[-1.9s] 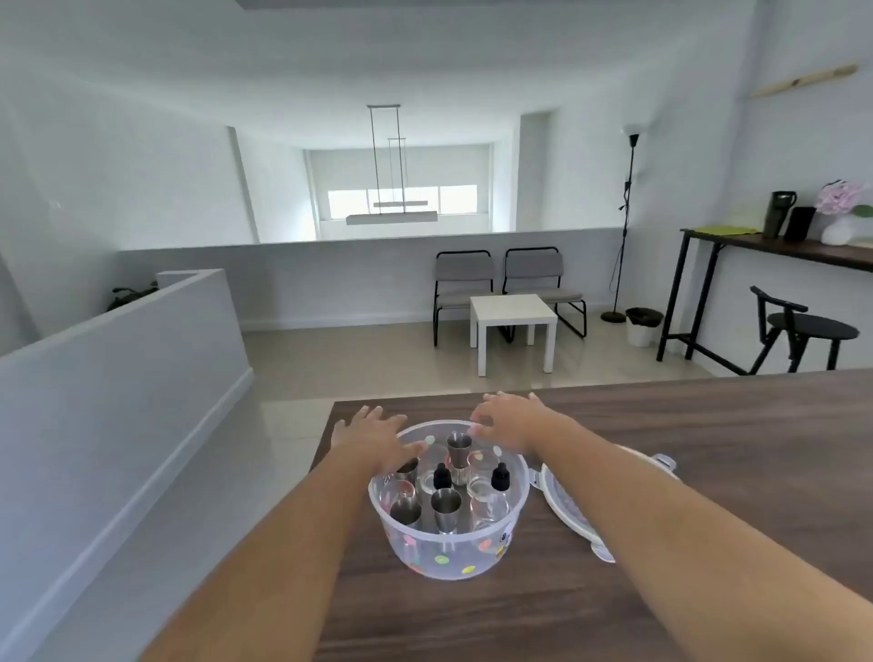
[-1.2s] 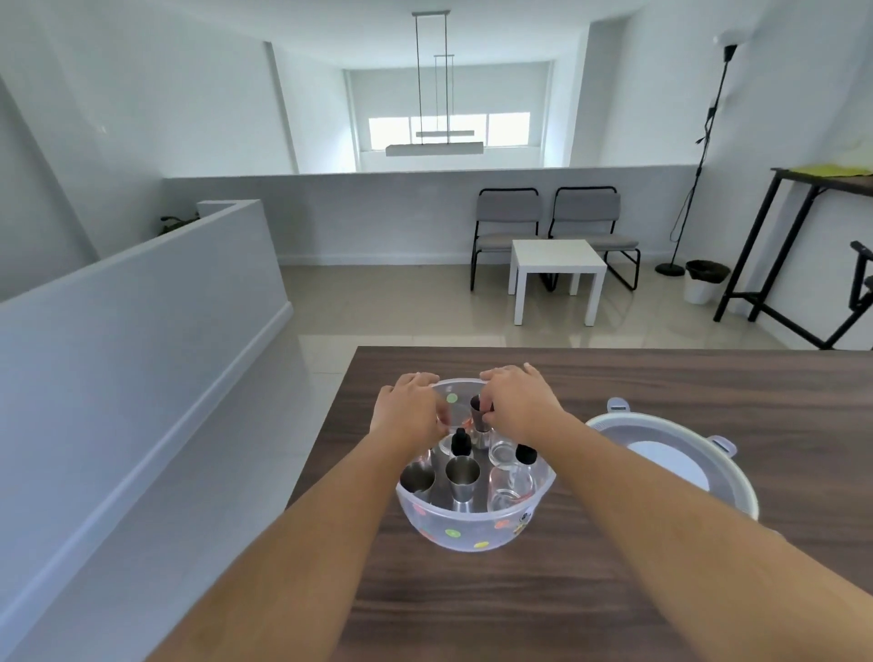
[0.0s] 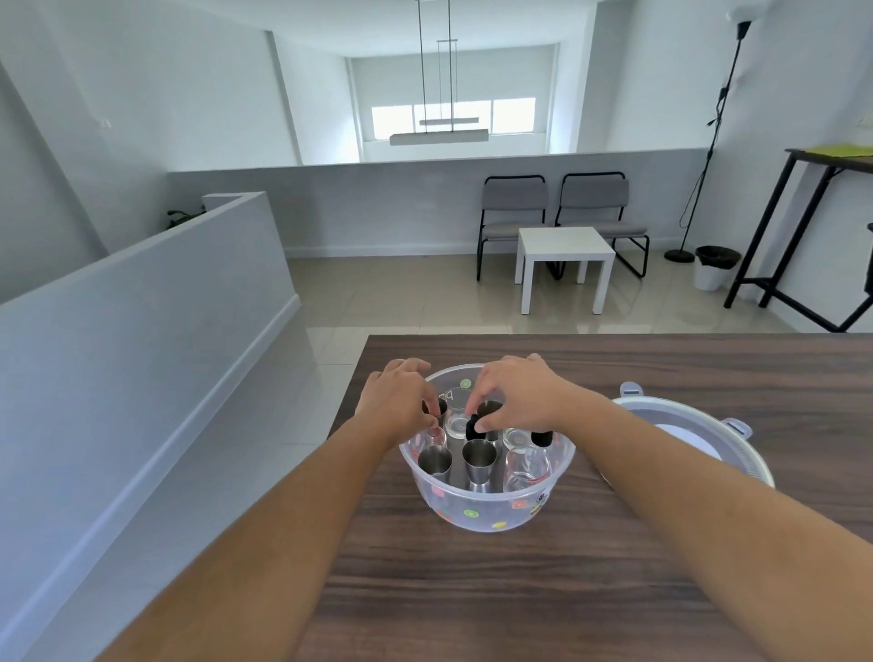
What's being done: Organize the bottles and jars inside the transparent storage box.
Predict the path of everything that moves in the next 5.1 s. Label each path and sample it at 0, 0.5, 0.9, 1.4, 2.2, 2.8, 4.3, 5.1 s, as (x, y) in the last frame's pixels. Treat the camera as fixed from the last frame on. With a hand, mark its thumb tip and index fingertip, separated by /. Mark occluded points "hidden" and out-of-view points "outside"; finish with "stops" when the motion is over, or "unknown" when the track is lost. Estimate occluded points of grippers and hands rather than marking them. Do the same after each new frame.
clear dropper bottle with black cap: (476, 434) (506, 450) stops
steel jigger: (435, 412) (466, 425) (467, 428) (467, 428) (467, 428) (465, 429) (442, 444) (442, 444)
steel jigger: (494, 408) (494, 408) (494, 408) (494, 408) (494, 408) (494, 408) (489, 411) (483, 436)
left hand: (438, 419)/(441, 412) (463, 428)/(467, 426) (433, 439)/(438, 421) (429, 445)/(440, 433) (447, 421)/(450, 410) (462, 434)/(468, 433) (479, 424)/(486, 421) (504, 420)/(505, 402)
right hand: (471, 423)/(464, 413) (499, 428)/(494, 423) (488, 377)/(480, 388) (467, 396)/(464, 402) (467, 382)/(457, 379) (524, 409)/(528, 412) (504, 397)/(501, 403) (534, 421)/(529, 412)

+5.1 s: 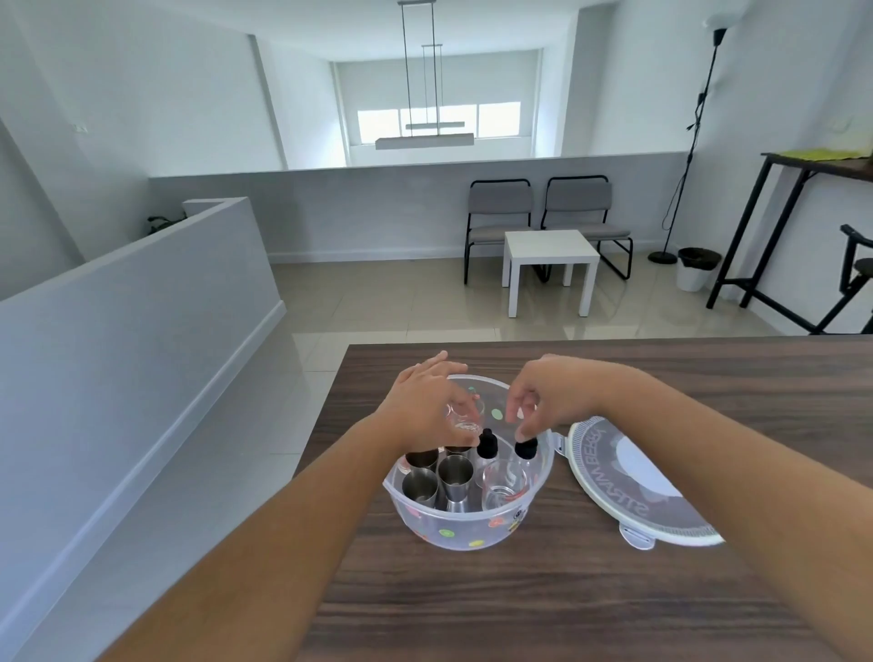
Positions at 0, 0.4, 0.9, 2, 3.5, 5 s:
steel jigger: (456, 478) (456, 478) (456, 478) (456, 482) (459, 499) (459, 499)
left hand: (481, 434)/(482, 415) (495, 436)/(493, 425) (506, 421)/(506, 414) (426, 465)/(431, 454) (430, 456)/(436, 441) (425, 408)/(433, 404)
right hand: (511, 435)/(506, 425) (512, 438)/(509, 435) (519, 419)/(520, 421) (461, 488)/(459, 487) (499, 445)/(483, 448) (472, 408)/(475, 414)

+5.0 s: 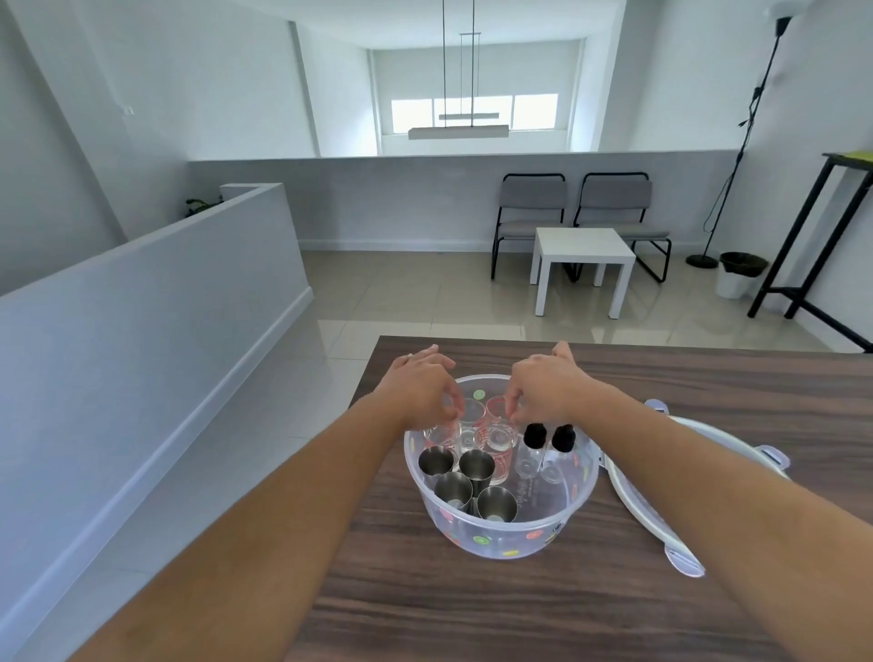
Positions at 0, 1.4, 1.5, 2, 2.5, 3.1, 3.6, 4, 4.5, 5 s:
clear dropper bottle with black cap: (529, 455) (529, 455) (529, 455) (529, 455) (529, 455) (537, 457) (534, 483) stops
clear dropper bottle with black cap: (558, 455) (558, 455) (558, 455) (558, 455) (562, 457) (569, 469) (566, 488) stops
left hand: (461, 407)/(469, 403) (449, 432)/(454, 426) (446, 436)/(453, 429) (464, 437)/(467, 426) (518, 426)/(523, 406) (543, 426)/(541, 420) (540, 450)/(544, 433) (458, 432)/(466, 422) (445, 467)/(452, 455) (443, 470)/(452, 462)
right hand: (509, 410)/(511, 417) (496, 439)/(493, 444) (497, 440)/(492, 441) (494, 439)/(488, 436) (551, 425)/(548, 414) (564, 431)/(562, 434) (563, 450)/(564, 449) (528, 431)/(512, 439) (495, 461)/(481, 465) (505, 458)/(497, 466)

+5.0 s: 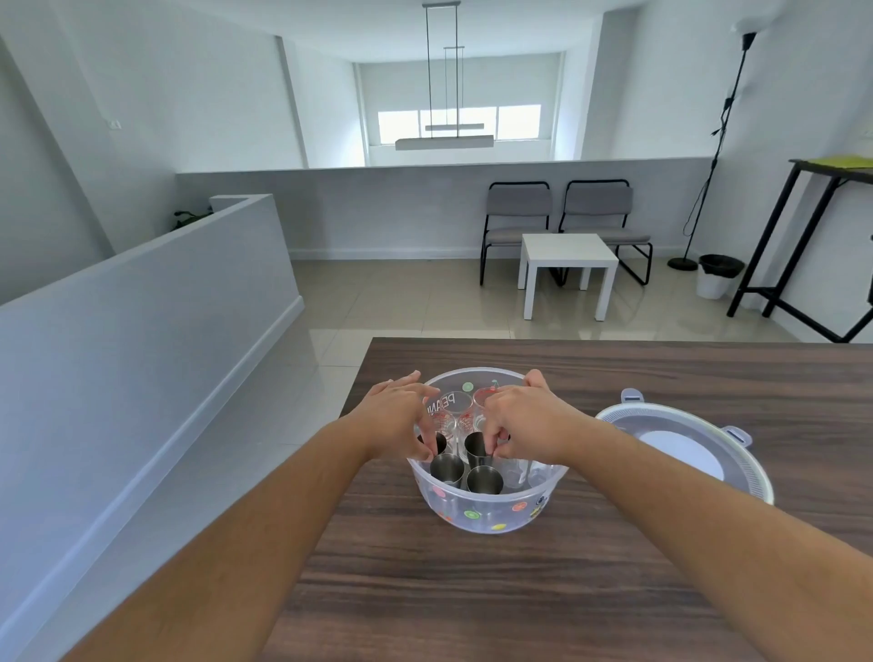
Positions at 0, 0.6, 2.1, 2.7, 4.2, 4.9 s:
steel jigger: (479, 446) (453, 446) stops
left hand: (435, 454)/(443, 447) (425, 447)/(423, 444) (418, 429)/(421, 416) (422, 422)/(420, 417) (441, 419)/(446, 408) (438, 410)/(431, 409)
right hand: (491, 441)/(485, 449) (463, 445)/(455, 449) (486, 418)/(467, 427) (466, 432)/(461, 439) (486, 425)/(472, 428) (491, 423)/(480, 436)

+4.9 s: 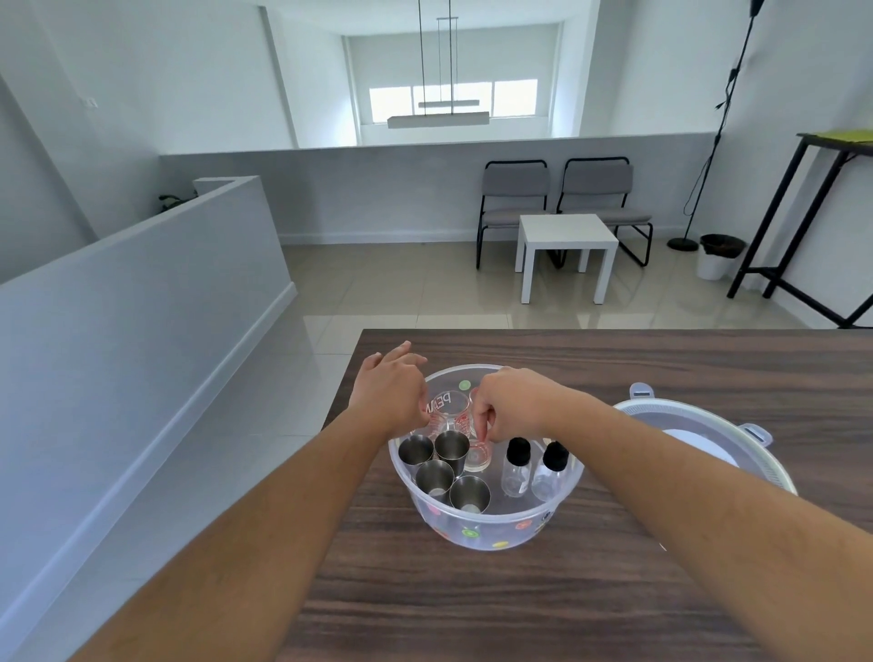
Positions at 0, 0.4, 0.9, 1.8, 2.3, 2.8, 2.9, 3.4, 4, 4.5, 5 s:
clear dropper bottle with black cap: (517, 467) (517, 467) (517, 467) (514, 469) (483, 471) stops
clear dropper bottle with black cap: (550, 472) (550, 472) (550, 472) (546, 471) (518, 493) (503, 503) stops
left hand: (432, 412)/(425, 410) (430, 410)/(423, 410) (428, 407)/(424, 402) (530, 442)/(532, 427) (492, 450)/(502, 439) (477, 458)/(492, 444) (480, 462)/(494, 444) (482, 461)/(492, 445) (467, 447)/(482, 433) (478, 452)/(482, 440) (482, 402)/(488, 387)
right hand: (492, 428)/(480, 442) (474, 437)/(464, 443) (489, 431)/(474, 439) (539, 449)/(542, 435) (509, 473)/(516, 462) (505, 494)/(497, 477) (513, 495)/(500, 482) (502, 495)/(495, 479) (516, 487)/(504, 472) (489, 463)/(488, 459) (560, 419)/(554, 421)

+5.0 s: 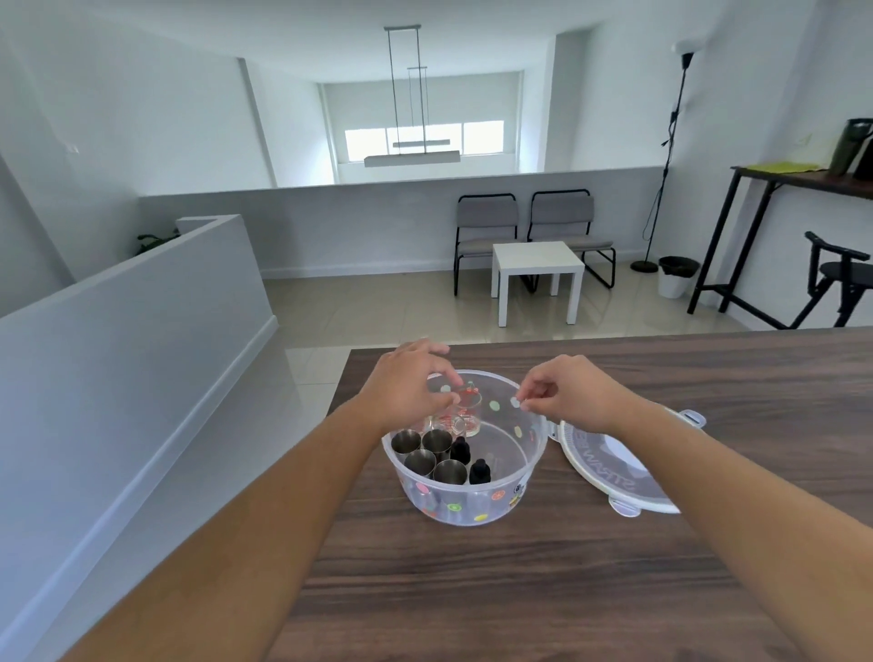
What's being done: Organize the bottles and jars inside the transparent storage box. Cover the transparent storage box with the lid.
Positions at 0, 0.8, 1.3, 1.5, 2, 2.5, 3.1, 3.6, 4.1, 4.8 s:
round clear lid with clip tabs: (633, 456) (633, 456) (655, 443) (706, 404) (531, 365) (464, 413) (467, 421) (467, 422) (471, 417) (474, 419)
transparent round storage box: (464, 457) (464, 457) (464, 457) (464, 457) (464, 457) (464, 457) (464, 457) (467, 478) (479, 478) (474, 484)
left hand: (459, 395)/(464, 382) (643, 515)/(651, 487) (646, 488)/(655, 473) (661, 399)/(674, 394) (450, 351)/(447, 346) (393, 388)/(384, 398) (397, 398)/(388, 401) (436, 413)/(435, 386) (458, 461)/(460, 419) (414, 471)/(433, 439)
right hand: (524, 405)/(519, 407) (730, 516)/(704, 484) (725, 483)/(719, 473) (770, 407)/(777, 374) (614, 355)/(613, 330) (525, 391)/(518, 387) (527, 396)/(520, 390) (528, 401)/(512, 391) (539, 406)/(520, 395) (519, 490)/(503, 440)

